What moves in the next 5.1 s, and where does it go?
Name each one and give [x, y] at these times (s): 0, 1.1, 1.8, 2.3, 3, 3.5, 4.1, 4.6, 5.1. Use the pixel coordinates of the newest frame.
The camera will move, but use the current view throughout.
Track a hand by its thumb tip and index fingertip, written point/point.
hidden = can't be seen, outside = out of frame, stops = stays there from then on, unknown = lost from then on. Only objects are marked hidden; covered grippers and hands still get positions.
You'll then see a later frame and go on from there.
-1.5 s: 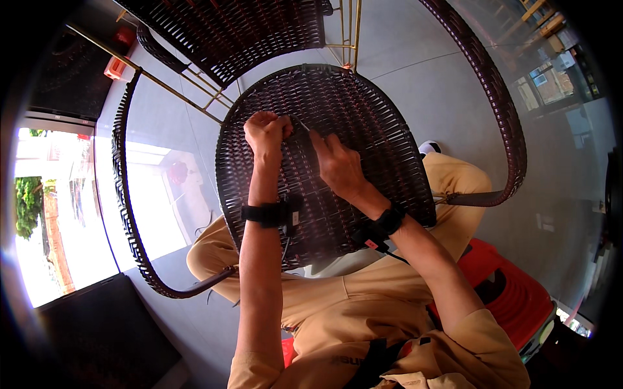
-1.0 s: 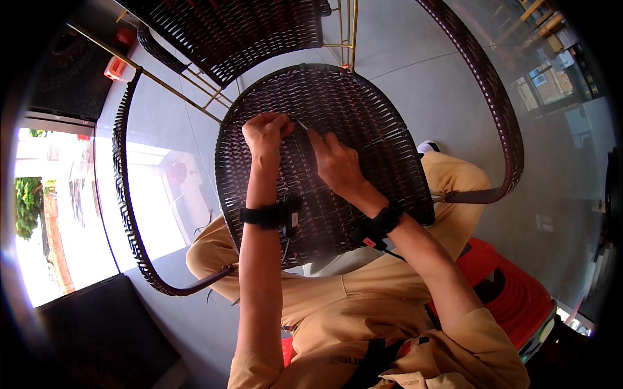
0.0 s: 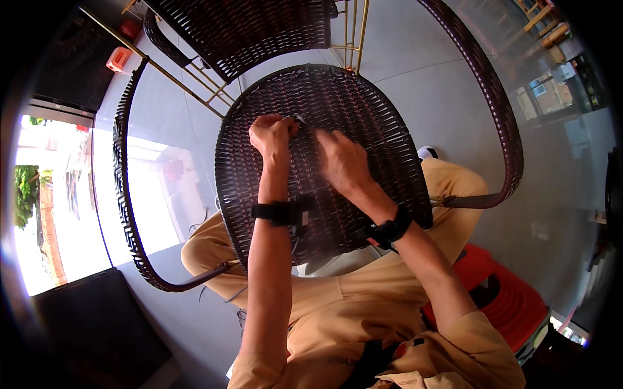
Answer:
thin metal weaving tool: [312, 130] [306, 122] [308, 123] [309, 124] [309, 123] [309, 124] [303, 124] [299, 124] [313, 113]
dark brown rattan strip: [296, 119] [292, 120] [292, 117] [290, 117] [289, 120] [290, 118] [285, 122] [282, 125] [297, 118]
right hand: [324, 145]/[319, 130] [323, 142]/[314, 124] [326, 147]/[312, 122] [324, 142]/[313, 126] [325, 145]/[313, 128] [325, 143]/[314, 130] [320, 149]/[316, 126] [313, 146]/[307, 127] [322, 118]/[322, 114]

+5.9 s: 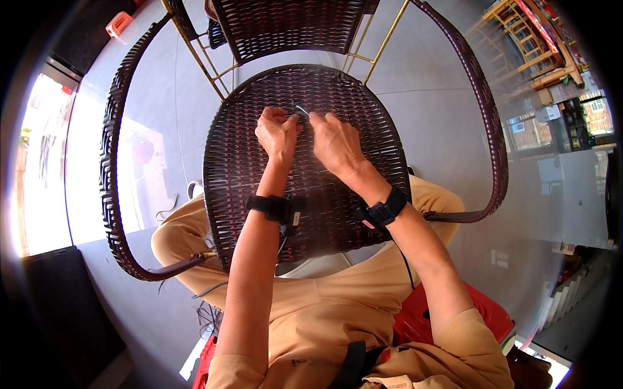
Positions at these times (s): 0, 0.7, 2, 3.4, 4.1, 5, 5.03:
left hand: [294, 114]/[285, 114] [292, 115]/[287, 101] [285, 121]/[286, 102] [286, 116]/[289, 119] stops

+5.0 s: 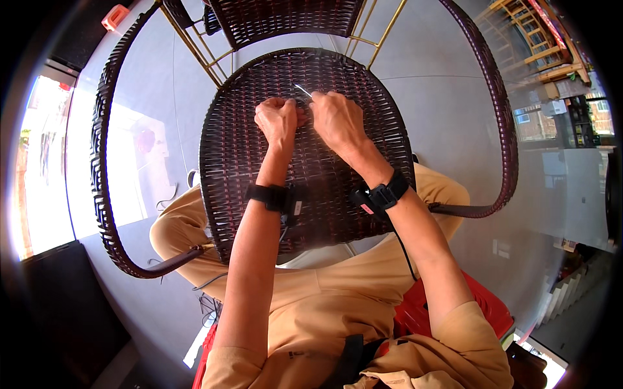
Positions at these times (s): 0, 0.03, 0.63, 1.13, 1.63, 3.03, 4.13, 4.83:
thin metal weaving tool: [309, 94] [309, 94] [308, 97] [307, 95] [306, 97] [307, 96] [339, 103] [330, 103]
dark brown rattan strip: [296, 100] [296, 100] [296, 99] [293, 93] [292, 91] [293, 98] [286, 74] hidden
left hand: [291, 98]/[293, 102] [291, 98]/[293, 102] [292, 98]/[292, 100] [291, 102]/[286, 85] [288, 101]/[286, 83] [288, 98]/[282, 98] [282, 82]/[284, 70] [279, 80]/[278, 82]
right hand: [314, 106]/[318, 106] [314, 106]/[318, 105] [319, 114]/[316, 97] [319, 117]/[315, 95] [318, 119]/[314, 96] [316, 111]/[314, 96] [341, 117]/[345, 106] [335, 119]/[339, 113]

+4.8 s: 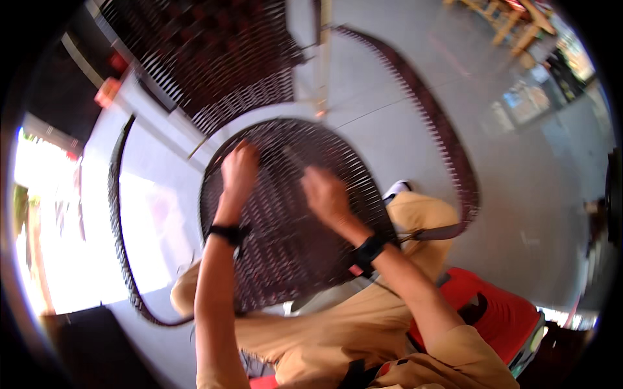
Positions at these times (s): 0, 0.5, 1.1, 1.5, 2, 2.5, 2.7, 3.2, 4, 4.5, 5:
dark brown rattan strip: hidden hidden hidden hidden [260, 144] [263, 144] [259, 141] [264, 142] [257, 142] [256, 131] [262, 126]
left hand: [256, 151]/[256, 154] [256, 153]/[256, 152] [254, 150]/[253, 149] [253, 150]/[252, 147] [258, 148]/[258, 143] [260, 148]/[259, 145] [255, 141]/[253, 139] [254, 136]/[254, 132] [249, 122]/[258, 126] [248, 109]/[256, 113] [256, 100]/[264, 104]

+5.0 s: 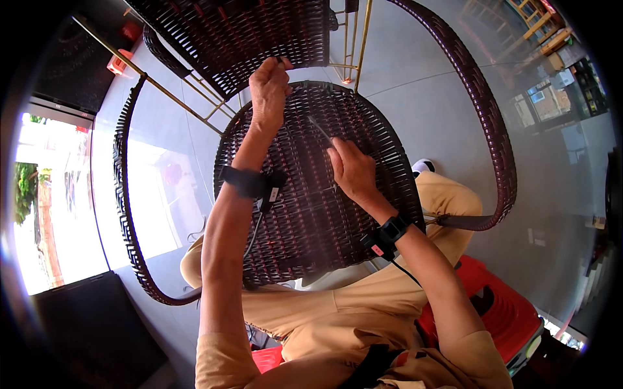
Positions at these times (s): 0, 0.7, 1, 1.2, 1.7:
thin metal weaving tool: [325, 135] [332, 131] [353, 126] [353, 131] hidden
left hand: [282, 62]/[291, 65] [270, 85]/[269, 69] [290, 206]/[268, 177] [301, 216]/[280, 190] [305, 216]/[283, 190]
right hand: [331, 149]/[334, 140] [335, 147]/[338, 136] [362, 146]/[363, 123] [370, 154]/[364, 127] [291, 96]/[298, 99]

